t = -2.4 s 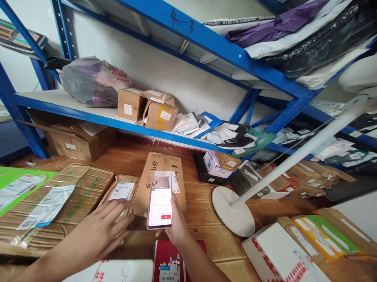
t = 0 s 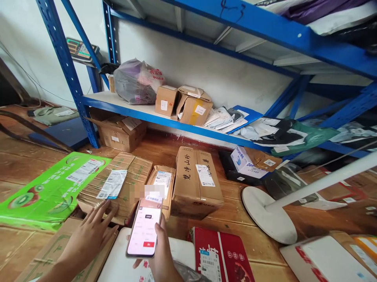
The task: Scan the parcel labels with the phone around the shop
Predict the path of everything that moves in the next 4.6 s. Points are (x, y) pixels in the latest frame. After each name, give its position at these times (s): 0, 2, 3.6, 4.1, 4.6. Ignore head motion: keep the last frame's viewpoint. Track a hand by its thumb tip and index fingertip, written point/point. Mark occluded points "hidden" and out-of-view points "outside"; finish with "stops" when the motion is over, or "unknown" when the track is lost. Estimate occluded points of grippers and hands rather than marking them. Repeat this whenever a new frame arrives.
smartphone with lit screen: (145, 226) (101, 238) (91, 210) (84, 245) (39, 209)
right hand: (156, 222)/(153, 209) (107, 241)/(118, 215) (79, 231)/(105, 193) (83, 255)/(106, 217) (46, 201)/(70, 187)

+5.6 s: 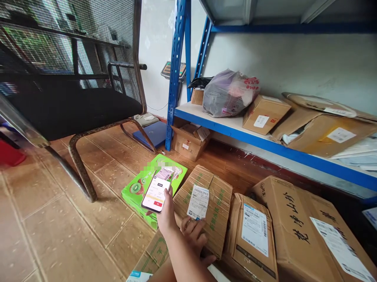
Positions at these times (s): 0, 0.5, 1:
smartphone with lit screen: (157, 193) (166, 214) outside
right hand: (165, 187)/(165, 180) (168, 227)/(174, 198) outside

